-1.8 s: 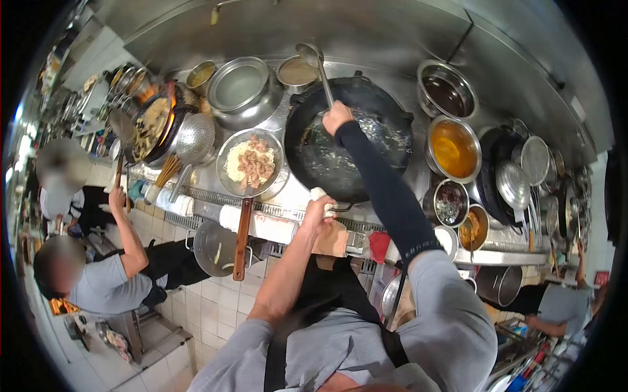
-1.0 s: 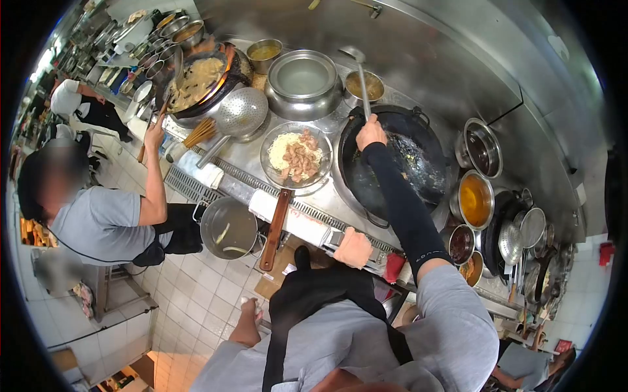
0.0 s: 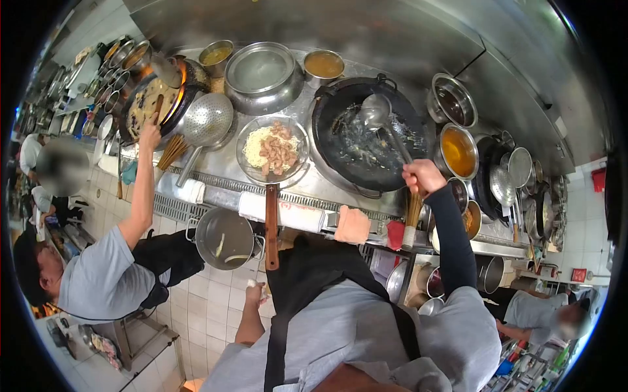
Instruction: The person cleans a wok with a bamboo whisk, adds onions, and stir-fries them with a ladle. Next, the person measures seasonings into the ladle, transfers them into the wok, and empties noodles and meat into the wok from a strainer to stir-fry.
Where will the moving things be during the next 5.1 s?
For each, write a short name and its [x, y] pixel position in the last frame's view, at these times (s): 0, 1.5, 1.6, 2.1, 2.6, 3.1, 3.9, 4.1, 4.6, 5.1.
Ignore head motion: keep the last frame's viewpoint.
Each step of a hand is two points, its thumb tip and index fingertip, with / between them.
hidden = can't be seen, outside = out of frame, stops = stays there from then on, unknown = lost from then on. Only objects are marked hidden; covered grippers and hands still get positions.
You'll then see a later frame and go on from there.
long steel ladle with wooden grip: [391, 135] [394, 162] [391, 170] [368, 150] [392, 183] [382, 179] [391, 166] [388, 163] [381, 176] [348, 185]
bamboo wok whisk: [413, 214] [413, 214] [413, 214] [422, 213] [399, 154] [388, 139] [401, 143] [401, 145] [394, 143] [429, 151]
small white cloth: [254, 287] [299, 205] [344, 203] [345, 198] [367, 189] [363, 180] [372, 190] [366, 188] [355, 185] [320, 248]
left hand: [263, 283]/[262, 286] [295, 190]/[316, 196] [328, 183]/[354, 195] [348, 205]/[337, 187] [359, 173]/[376, 181] [355, 164]/[373, 180] [383, 186]/[377, 193] [377, 183]/[372, 190] [348, 171]/[363, 181] [329, 256]/[316, 241]
right hand: [406, 166]/[406, 170] [393, 181]/[393, 186] [387, 193]/[383, 202] [411, 237]/[414, 230] [414, 158]/[411, 148] [403, 148]/[399, 146] [407, 152]/[405, 147] [407, 154]/[404, 149] [401, 152]/[400, 147] [440, 157]/[436, 148]

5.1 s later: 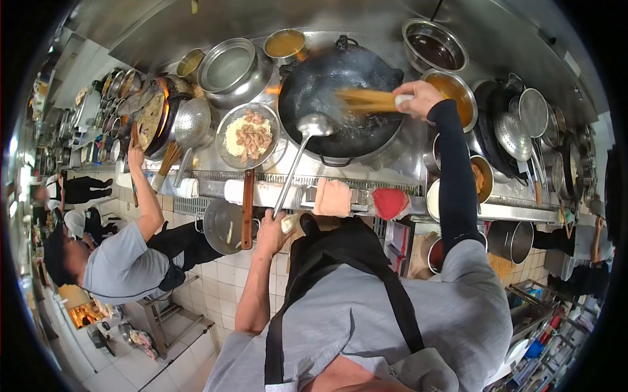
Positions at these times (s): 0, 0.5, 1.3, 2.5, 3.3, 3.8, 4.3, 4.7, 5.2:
long steel ladle with wooden grip: [299, 157] [293, 169] [296, 167] [245, 165] [251, 174] stops
bamboo wok whisk: [374, 101] [348, 122] [358, 138] [304, 105] [298, 112] [330, 103] [343, 85] [358, 101] [344, 89]
small white cloth: [287, 223] [284, 230] [288, 231] [267, 209] [308, 175] [313, 159] [286, 203] [247, 222] [245, 215]
left hand: [297, 231]/[284, 217] [290, 239]/[280, 227] [299, 239]/[288, 224] [278, 207]/[265, 203] [294, 159]/[313, 165] [328, 152]/[331, 157] [295, 194]/[298, 202] [254, 213]/[257, 217] [251, 207]/[254, 211]
right hand: [398, 105]/[394, 96] [369, 129]/[368, 124] [377, 139]/[375, 133] [326, 117]/[327, 112] [318, 125]/[323, 117] [345, 115]/[346, 109] [361, 100]/[363, 95] [372, 121]/[373, 114] [358, 107]/[361, 103]

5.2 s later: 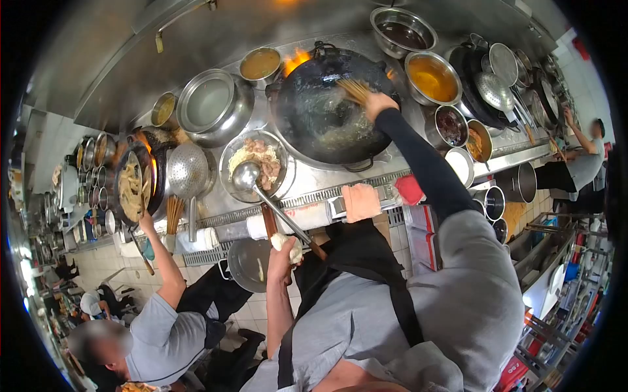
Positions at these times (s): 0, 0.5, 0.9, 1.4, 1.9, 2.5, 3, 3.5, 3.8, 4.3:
bamboo wok whisk: [357, 93] [343, 85] [391, 123] [356, 122] [314, 100] [318, 87] [318, 92] [307, 123] [326, 90] [331, 90]
small white cloth: [287, 247] [290, 238] [327, 204] [316, 165] [317, 195] [320, 217] [317, 190] [304, 164] [308, 163] [322, 194]
left hand: [292, 237]/[295, 240] [296, 229]/[298, 230] [313, 187]/[331, 194] [329, 160]/[328, 164] [317, 181]/[319, 187] [320, 207]/[323, 210] [298, 171]/[311, 176] [322, 160]/[316, 161] [325, 159]/[320, 160] [326, 182]/[326, 186]
right hand: [363, 107]/[363, 103] [356, 106]/[358, 103] [403, 135]/[408, 132] [371, 133]/[370, 122] [332, 121]/[334, 111] [338, 106]/[341, 97] [334, 113]/[337, 108] [329, 139]/[331, 131] [338, 105]/[340, 100] [348, 108]/[349, 104]

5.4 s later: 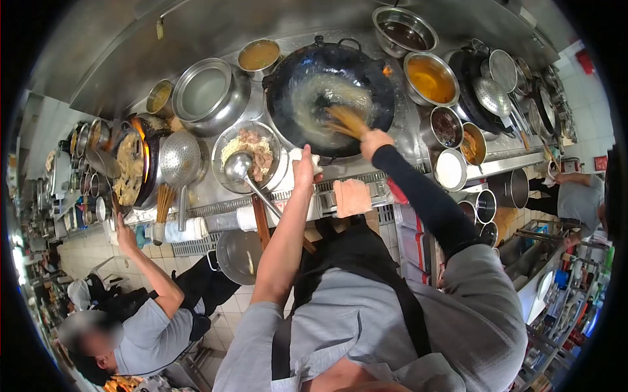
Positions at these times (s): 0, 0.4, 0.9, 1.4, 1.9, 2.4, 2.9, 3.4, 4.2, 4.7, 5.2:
black wok: [330, 100] [333, 101] [346, 112] [390, 104] [357, 125] [342, 105] [327, 103] stops
long steel ladle with wooden grip: [263, 196] [263, 196] [263, 196] [263, 196] [263, 196] [263, 196] [269, 180] [242, 96] [277, 85] [342, 75] [188, 54]
bamboo wok whisk: [348, 123] [298, 112] [431, 149] [408, 140] [416, 163] [409, 159] stops
small white cloth: [303, 160] [301, 156] [301, 166] [367, 150] [319, 177] [335, 165] [355, 201] [264, 264] [255, 240] [292, 222] [276, 250]
left hand: [307, 146]/[314, 157] [316, 155]/[316, 156] [320, 169]/[314, 168] [381, 156]/[363, 153] [338, 176]/[325, 169] [350, 160]/[344, 158] [364, 199]/[362, 195] [274, 261]/[273, 254] [265, 236]/[267, 228] [303, 222]/[307, 213] [287, 248]/[286, 236]
right hand: [364, 136]/[363, 129] [314, 130]/[317, 124] [447, 170]/[447, 158] [417, 146]/[413, 148] [423, 174]/[419, 172] [333, 240]/[334, 236] [295, 224]/[298, 219] [247, 134]/[252, 133] [306, 110]/[293, 118] [360, 132]/[364, 122] [183, 68]/[188, 71]

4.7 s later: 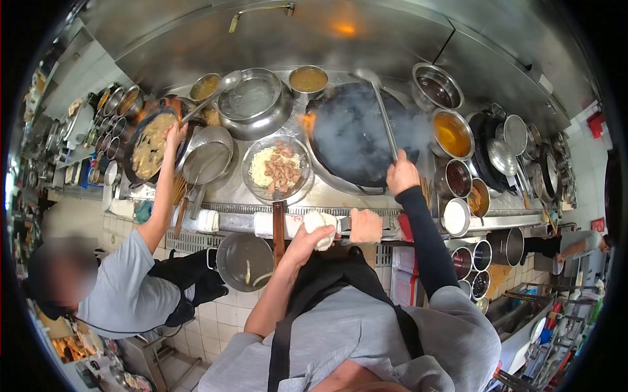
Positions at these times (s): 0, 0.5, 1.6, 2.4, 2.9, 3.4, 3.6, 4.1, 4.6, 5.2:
black wok: [361, 135] [361, 135] [361, 135] [374, 137] [369, 135] [367, 135] stops
long steel ladle with wooden grip: [384, 115] [257, 56] [297, 201] stops
bamboo wok whisk: [425, 192] [425, 192] [425, 192] [400, 165] [342, 125] [339, 122] [367, 164] [381, 127] [375, 121] [356, 149]
small white cloth: [320, 227] [297, 250] [308, 224] [360, 188] [334, 183] [333, 179] [337, 183] [332, 218] [295, 228] [292, 228]
left hand: [331, 228]/[334, 222] [310, 249]/[309, 240] [318, 221]/[323, 218] [372, 184]/[373, 189] [347, 179]/[341, 184] [346, 179]/[341, 182] [348, 181]/[341, 184] [343, 213]/[341, 214] [305, 223]/[304, 224] [300, 225]/[300, 225]
right hand: [392, 163]/[397, 156] [260, 64]/[264, 68] [372, 226]/[378, 214] [417, 192]/[419, 177] [356, 143]/[360, 134] [357, 147]/[360, 138] [383, 168]/[381, 160] [389, 141]/[388, 135] [383, 143]/[385, 139] [369, 169]/[370, 159]

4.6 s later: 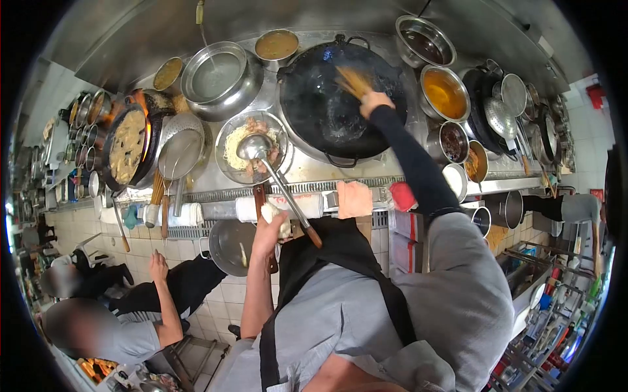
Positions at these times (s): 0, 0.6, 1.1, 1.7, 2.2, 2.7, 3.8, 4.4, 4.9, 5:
black wok: [342, 100] [342, 100] [342, 100] [348, 99] [350, 101] [353, 117] [383, 117] [365, 121] [348, 105] [349, 102]
bamboo wok whisk: [355, 84] [336, 117] [304, 102] [337, 105] [325, 107] [434, 150] [413, 160] [429, 157] [426, 177] [426, 177]
small white cloth: [275, 219] [272, 219] [281, 208] [329, 157] [325, 157] [317, 168] [356, 180] [322, 173] [329, 158] [337, 158]
left hand: [285, 212]/[285, 212] [280, 216]/[280, 214] [289, 202]/[294, 200] [343, 152]/[345, 160] [339, 157]/[338, 158] [332, 175]/[325, 169] [366, 185]/[353, 174] [334, 180]/[319, 169] [344, 159]/[340, 158] [350, 156]/[348, 157]
right hand: [366, 109]/[368, 104] [352, 140]/[353, 128] [318, 131]/[325, 121] [354, 133]/[354, 120] [344, 130]/[343, 121] [450, 176]/[452, 160] [438, 186]/[436, 180] [436, 178]/[436, 171] [368, 219]/[369, 214] [332, 231]/[333, 223]

